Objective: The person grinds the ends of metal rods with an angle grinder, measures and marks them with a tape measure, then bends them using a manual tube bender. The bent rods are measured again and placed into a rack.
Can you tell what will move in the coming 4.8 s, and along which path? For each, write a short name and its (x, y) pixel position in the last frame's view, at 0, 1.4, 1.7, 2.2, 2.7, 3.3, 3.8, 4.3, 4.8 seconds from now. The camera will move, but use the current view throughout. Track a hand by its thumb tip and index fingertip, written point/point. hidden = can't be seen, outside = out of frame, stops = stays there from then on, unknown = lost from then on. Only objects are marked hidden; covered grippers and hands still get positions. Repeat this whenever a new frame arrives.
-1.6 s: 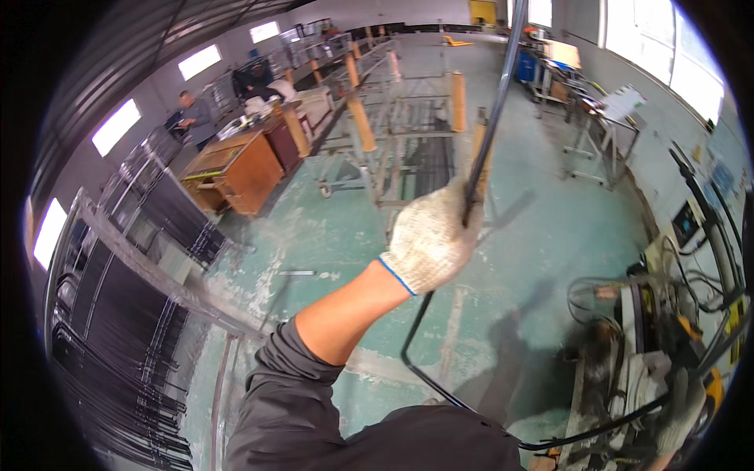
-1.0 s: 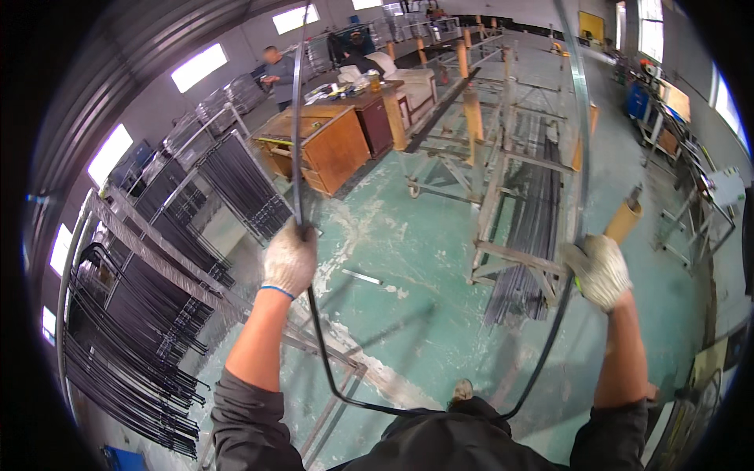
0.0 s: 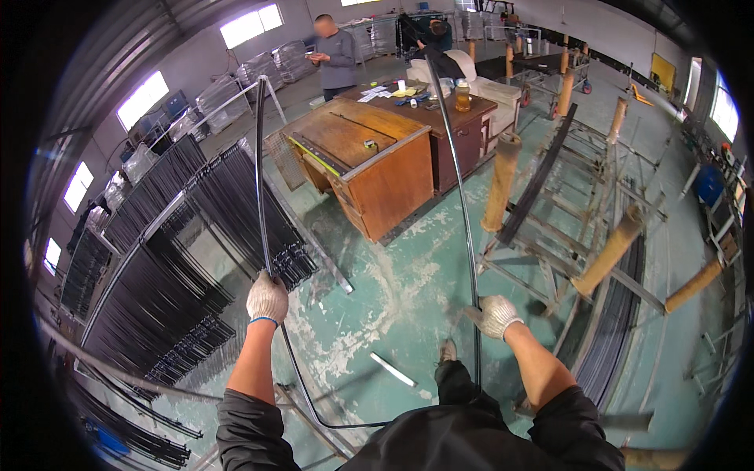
black U-shaped metal rod: (371, 425) (399, 135) (404, 131) (405, 143) (396, 112) stops
black U-shaped metal rod: (376, 425) (401, 134) (405, 131) (406, 142) (397, 112) stops
green tape measure: hidden hidden hidden hidden (394, 111) (380, 127) (385, 139) (351, 166) (354, 173)
left hand: (273, 276)/(270, 279) (312, 138)/(309, 141) (313, 140)/(310, 144) (329, 159)/(327, 161) (370, 127)/(373, 128) (374, 123)/(381, 127) (390, 137)/(386, 134) (359, 175)/(355, 183) (362, 173)/(355, 181)
right hand: (466, 310)/(481, 311) (401, 120)/(408, 123) (396, 122)/(403, 125) (397, 125)/(404, 128) (393, 109)/(390, 113) (381, 128)/(376, 122) (384, 138)/(387, 142) (433, 123)/(436, 127) (441, 143)/(440, 142)

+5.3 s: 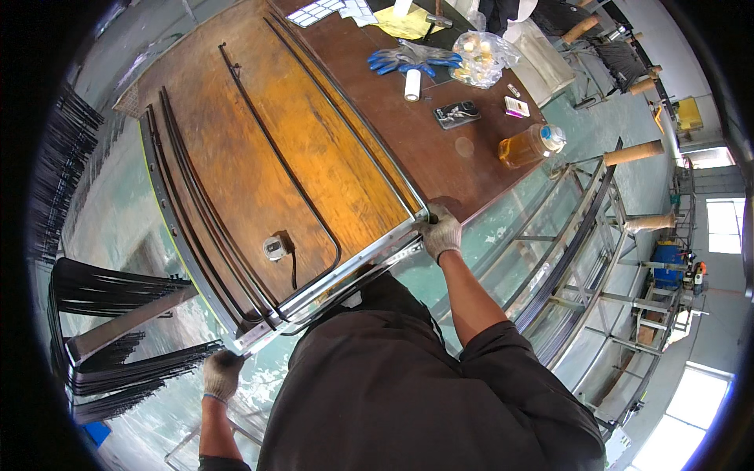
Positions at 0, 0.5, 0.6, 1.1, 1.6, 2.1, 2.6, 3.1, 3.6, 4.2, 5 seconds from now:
green tape measure: (231, 360) (260, 337) (261, 336) (258, 326) (247, 338) (254, 336) (254, 334) (250, 336) (255, 334) (252, 330) (321, 280)
left hand: (243, 359)/(237, 368) (271, 334)/(264, 344) (273, 333)/(267, 341) (268, 328)/(259, 333) (257, 335)/(253, 336) (258, 335)/(251, 336) (259, 335)/(252, 332) (258, 337)/(253, 335) (258, 334)/(253, 334) (256, 329)/(250, 330) (319, 246)/(329, 255)
right hand: (419, 223)/(426, 210) (418, 223)/(425, 212) (418, 225)/(426, 212) (421, 226)/(430, 208) (428, 225)/(432, 211) (432, 223)/(437, 211) (433, 222)/(438, 211) (432, 223)/(433, 207) (437, 216)/(440, 205) (437, 218)/(438, 205) (337, 274)/(338, 241)

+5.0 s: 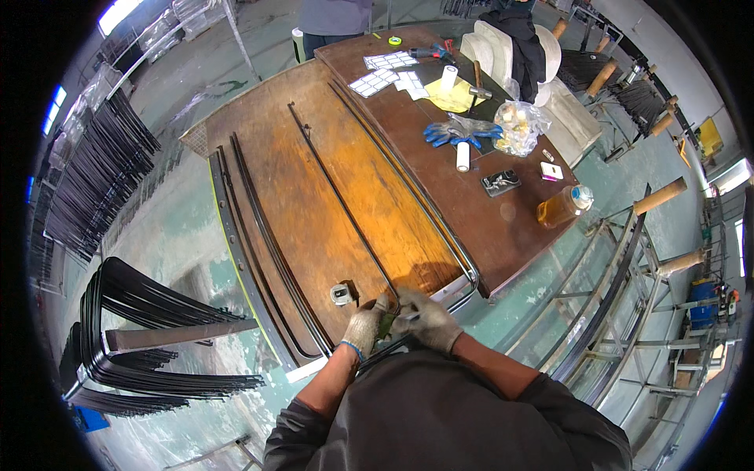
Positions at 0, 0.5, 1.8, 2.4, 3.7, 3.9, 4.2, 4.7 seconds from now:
black U-shaped metal rod: (401, 343) (401, 343) (388, 358) (345, 383) outside outside outside outside
black U-shaped metal rod: (402, 346) (402, 346) (390, 363) (352, 394) outside outside outside outside
narrower black U-shaped rod: (344, 343) (344, 343) (344, 343) (344, 343) (90, 329) hidden (79, 353) (127, 318)
green tape measure: (384, 323) (484, 230) (495, 227) stops
left hand: (385, 294)/(391, 304) (354, 306)/(337, 298) (288, 325)/(288, 325) (214, 346)/(222, 355) unknown
right hand: (399, 318)/(401, 290) (479, 243)/(488, 222) (436, 267)/(442, 275) (417, 272)/(417, 279) unknown

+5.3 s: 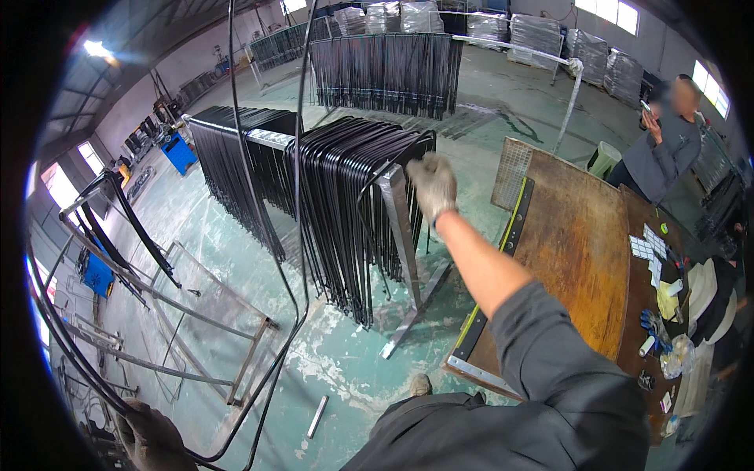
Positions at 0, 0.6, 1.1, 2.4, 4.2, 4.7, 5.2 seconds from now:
black U-shaped metal rod: (262, 389) (401, 366) (575, 383) (654, 328) (642, 344) (642, 344) (545, 375)
black U-shaped metal rod: (269, 406) (389, 394) (506, 405) (532, 389) (565, 384) (556, 386) (518, 307)
left hand: (138, 405)/(142, 400) (143, 339)/(160, 323) (428, 272)/(428, 287) (535, 260)/(533, 265) (493, 324)/(484, 321) (520, 290)/(520, 296) (493, 241)/(487, 245)
right hand: (406, 170)/(415, 165) (436, 261)/(425, 252) (541, 305)/(533, 301) (589, 373)/(584, 374) (649, 362)/(643, 352) (636, 391)/(633, 381) (572, 387)/(584, 380)

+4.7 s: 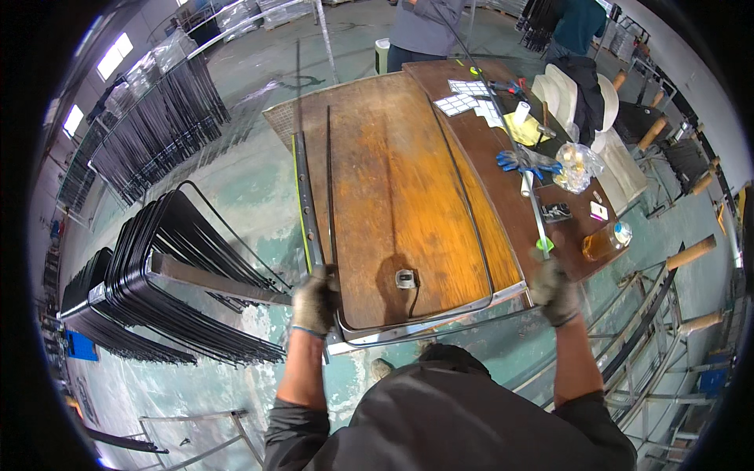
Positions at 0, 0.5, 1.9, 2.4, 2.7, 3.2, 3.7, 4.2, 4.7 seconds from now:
black U-shaped metal rod: (418, 320) (415, 325) (412, 329) (416, 322) (420, 317) (474, 282) (423, 316) stops
black U-shaped metal rod: (436, 329) (257, 351) (328, 414) (331, 433) (337, 430) (337, 422) (333, 421) (346, 424) (339, 425)
left hand: (325, 268)/(334, 270) (163, 343)/(179, 333) (266, 375)/(274, 379) (275, 395)/(283, 399) (278, 390)/(284, 396) (284, 377)/(290, 383) (277, 375)/(284, 381) (286, 379)/(292, 385) (286, 380)/(293, 385)
right hand: (544, 264)/(533, 254) (482, 284)/(489, 269) (402, 338)/(405, 331) (347, 336)/(357, 331) (338, 321)/(352, 319) (568, 194)/(547, 179) (497, 262)/(486, 263) (414, 325)/(413, 313) (400, 341)/(396, 329)

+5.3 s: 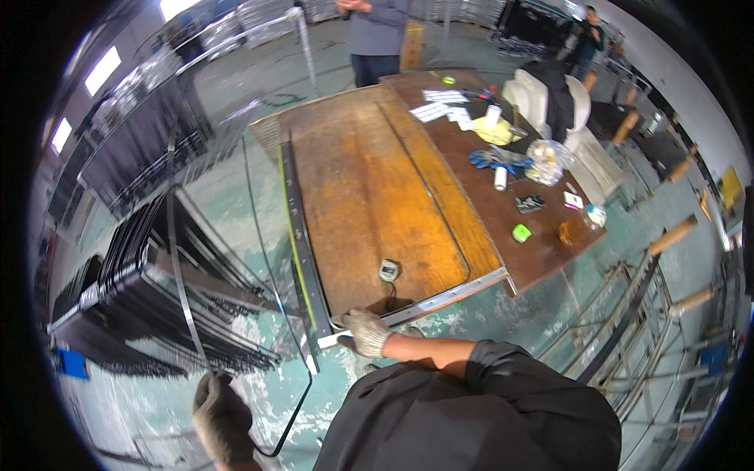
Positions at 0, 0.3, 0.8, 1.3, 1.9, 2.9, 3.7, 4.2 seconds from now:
black U-shaped metal rod: (295, 414) (301, 391) (518, 178) (500, 250) (515, 230) stops
silver tape measure: (389, 271) (389, 271) (389, 271) (389, 271) (381, 266) (386, 313) (353, 433) (337, 370)
left hand: (214, 376)/(223, 377) (152, 386)/(177, 381) (352, 241)/(356, 242) (436, 215)/(423, 208) (400, 258)/(386, 248) (394, 312)/(384, 309) (350, 423)/(359, 428) (332, 357)/(341, 365)
right hand: (339, 339)/(337, 317) (307, 290)/(311, 288) (519, 221)/(516, 229) (553, 204)/(552, 207) (536, 203)/(537, 199) (386, 295)/(391, 298) (379, 284)/(380, 282) (399, 326)/(396, 322)

